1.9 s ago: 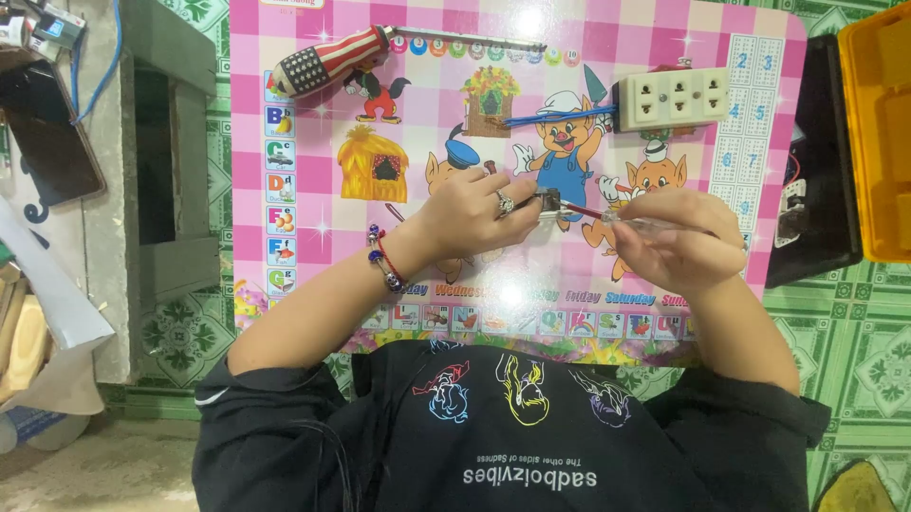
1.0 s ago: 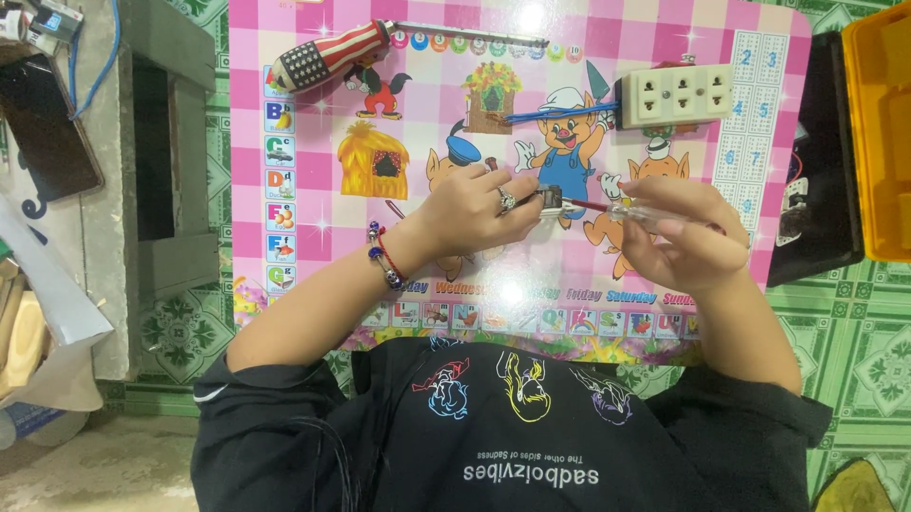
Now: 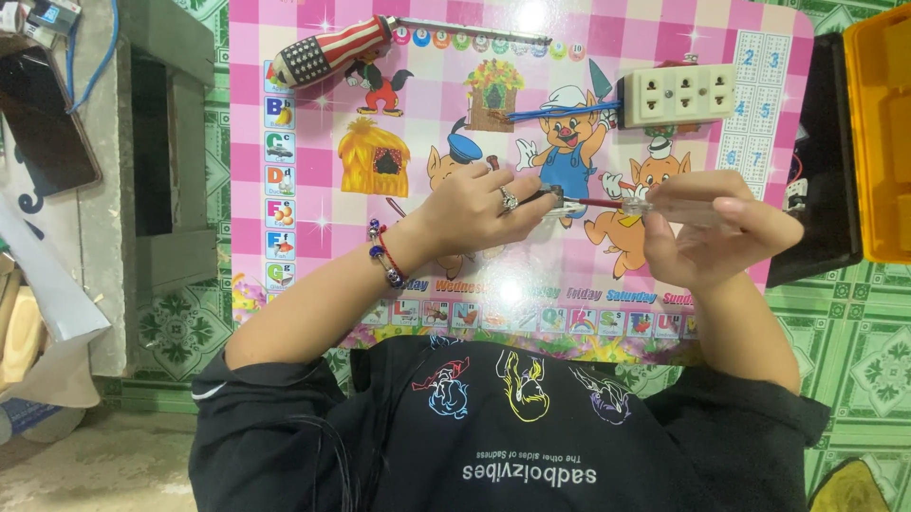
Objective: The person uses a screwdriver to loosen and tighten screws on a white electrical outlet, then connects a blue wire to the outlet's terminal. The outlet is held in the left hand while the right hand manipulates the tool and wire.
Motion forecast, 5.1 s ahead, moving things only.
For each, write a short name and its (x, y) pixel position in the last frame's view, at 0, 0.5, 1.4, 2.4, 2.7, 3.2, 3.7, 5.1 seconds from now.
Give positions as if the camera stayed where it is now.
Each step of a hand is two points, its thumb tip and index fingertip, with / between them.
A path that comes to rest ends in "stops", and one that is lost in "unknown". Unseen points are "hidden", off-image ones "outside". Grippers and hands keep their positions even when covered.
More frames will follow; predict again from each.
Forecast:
clear-handled screwdriver with red shaft: (656, 210) (645, 220) (644, 215) (653, 211) (633, 205) (652, 219) (648, 213) (654, 234)
right hand: (656, 211)/(724, 215) (626, 226)/(675, 237) (632, 219)/(681, 230) (637, 206)/(691, 209) (617, 210)/(646, 214) (654, 212)/(697, 218) (645, 209)/(673, 221) (669, 243)/(709, 258)

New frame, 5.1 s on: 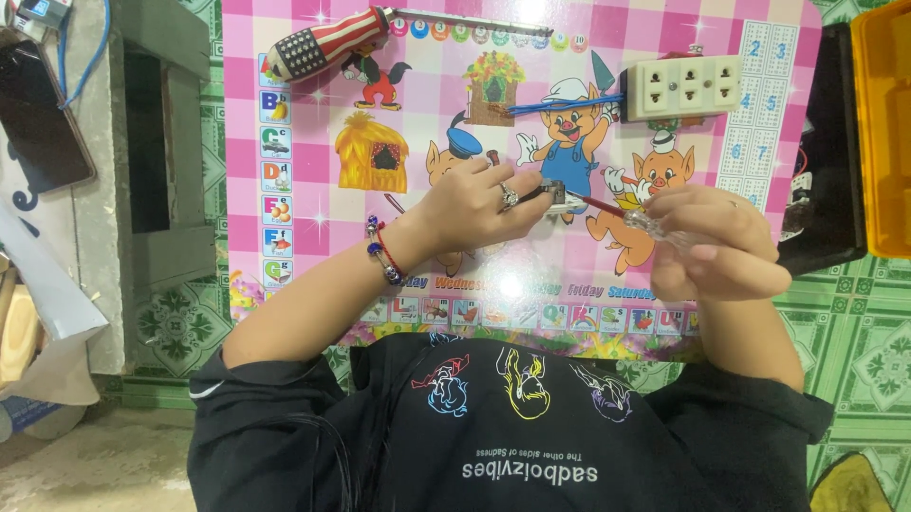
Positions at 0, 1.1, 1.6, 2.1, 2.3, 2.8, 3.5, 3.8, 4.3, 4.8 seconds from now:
clear-handled screwdriver with red shaft: (656, 230) (644, 220) (652, 219) (665, 232) (667, 229) (654, 222) (634, 208) (655, 218) stops
right hand: (671, 240)/(712, 255) (638, 217)/(674, 240) (621, 230)/(661, 207) (662, 215)/(676, 224) (665, 212)/(674, 233) (647, 211)/(703, 205) (622, 209)/(682, 206) (653, 207)/(707, 213) (652, 207)/(705, 216) (662, 207)/(719, 216)

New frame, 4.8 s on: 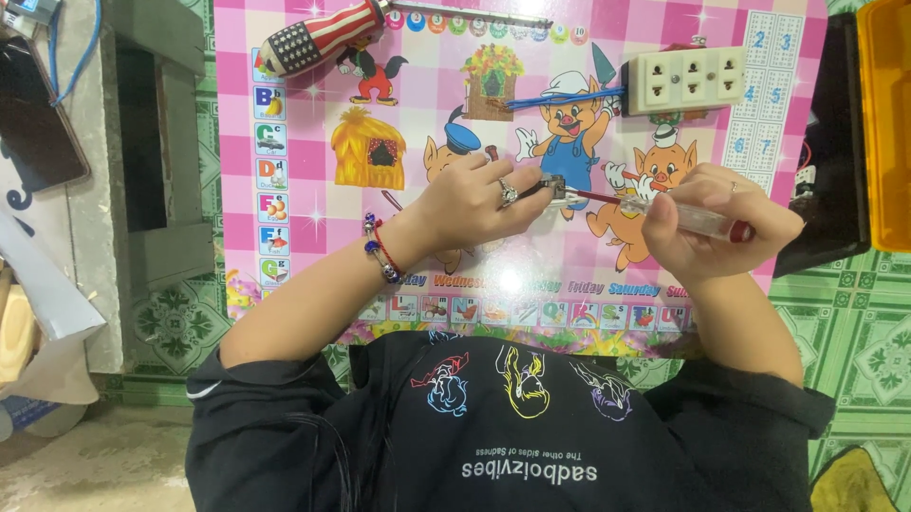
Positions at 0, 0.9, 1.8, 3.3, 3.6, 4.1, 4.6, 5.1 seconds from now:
white electrical outlet plate: (551, 193) (551, 194) (551, 194) (552, 193) (551, 194) (551, 194) (548, 195) (510, 167)
clear-handled screwdriver with red shaft: (662, 212) (659, 217) (642, 213) (656, 220) (658, 219) (661, 216) (696, 169) (627, 105)
left hand: (543, 191)/(542, 193) (548, 191)/(542, 192) (549, 192)/(542, 193) (549, 190)/(543, 191) (548, 192)/(542, 193) (547, 193)/(544, 192) (543, 196)/(537, 189) (506, 141)/(520, 142)
right hand: (663, 203)/(722, 212) (653, 207)/(713, 213) (652, 223)/(683, 211) (658, 221)/(714, 231) (668, 225)/(704, 222) (664, 217)/(696, 228) (730, 159)/(774, 158) (664, 102)/(665, 104)

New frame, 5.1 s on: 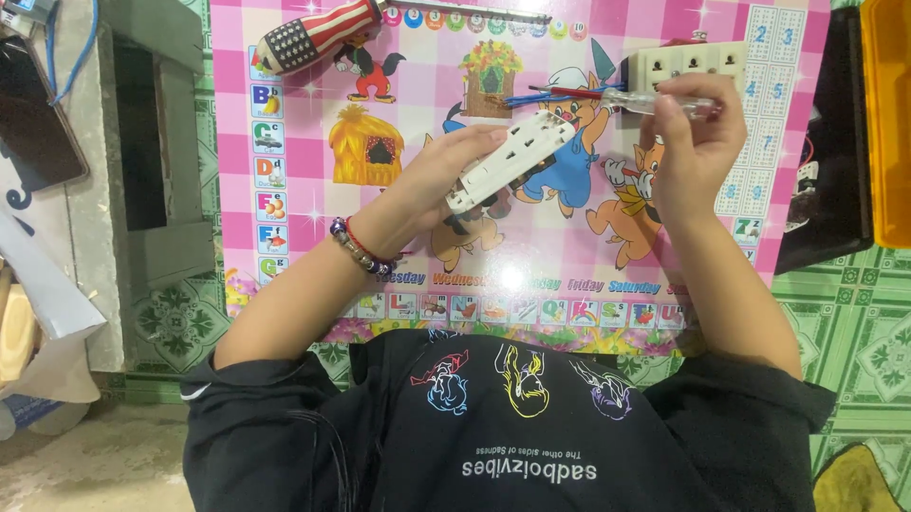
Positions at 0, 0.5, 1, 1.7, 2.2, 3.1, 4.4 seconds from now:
white electrical outlet plate: (510, 164) (495, 138) (480, 116) (537, 209) (473, 145) (460, 112) (474, 122)
clear-handled screwdriver with red shaft: (628, 100) (649, 138) (612, 134) (680, 105) (589, 134) (583, 116) hidden
left hand: (506, 137)/(519, 138) (486, 122)/(486, 104) (474, 115)/(472, 96) (548, 213)/(547, 197) (480, 145)/(467, 125) (457, 104)/(444, 101) (470, 114)/(459, 105)
right hand: (665, 96)/(666, 98) (695, 89)/(696, 103) (652, 94)/(655, 108) (736, 74)/(730, 87) (609, 112)/(616, 119) (616, 100)/(617, 107) (512, 103)/(533, 119)

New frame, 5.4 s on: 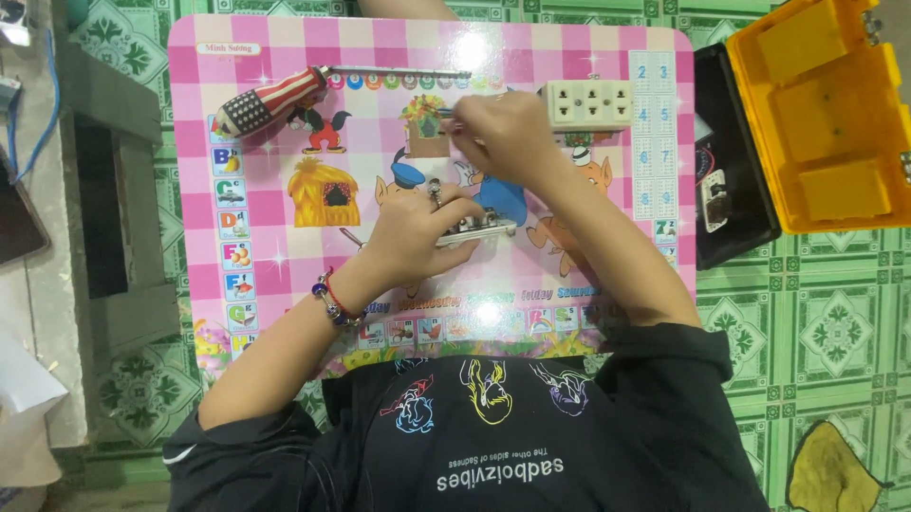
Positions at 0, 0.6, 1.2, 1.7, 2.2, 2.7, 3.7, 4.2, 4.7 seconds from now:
clear-handled screwdriver with red shaft: hidden (586, 214) (531, 235) (527, 239) (521, 243) (518, 246) (519, 238) stops
right hand: (446, 124)/(466, 132) (564, 198)/(587, 188) (527, 240)/(564, 247) (523, 231)/(561, 253) (518, 237)/(553, 257) (508, 244)/(549, 261) (505, 239)/(533, 233) stops

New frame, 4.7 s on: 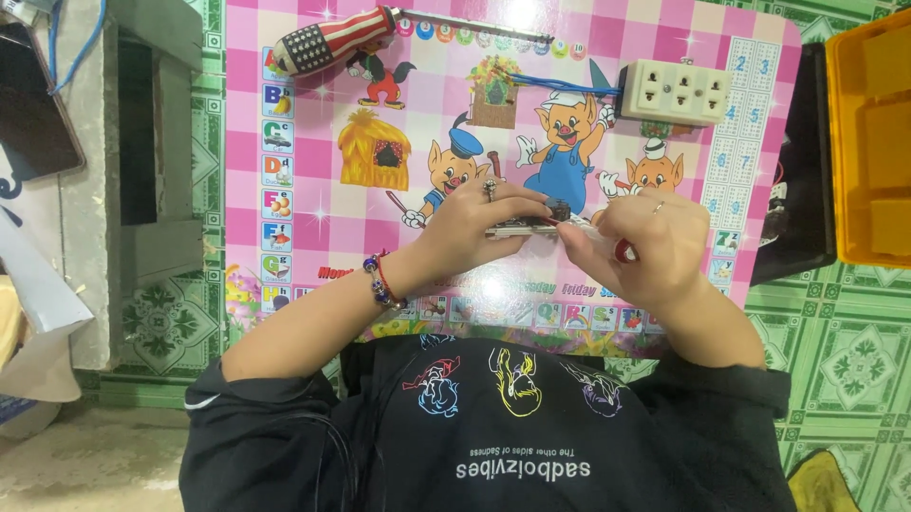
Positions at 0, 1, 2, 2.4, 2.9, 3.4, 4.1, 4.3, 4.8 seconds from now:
right hand: (566, 228)/(602, 229) (566, 232)/(600, 233) (577, 238)/(606, 248) (592, 238)/(615, 248) (579, 251)/(613, 246) (575, 242)/(623, 250) (573, 256)/(625, 246) (606, 231)/(620, 236) (566, 260)/(617, 251)

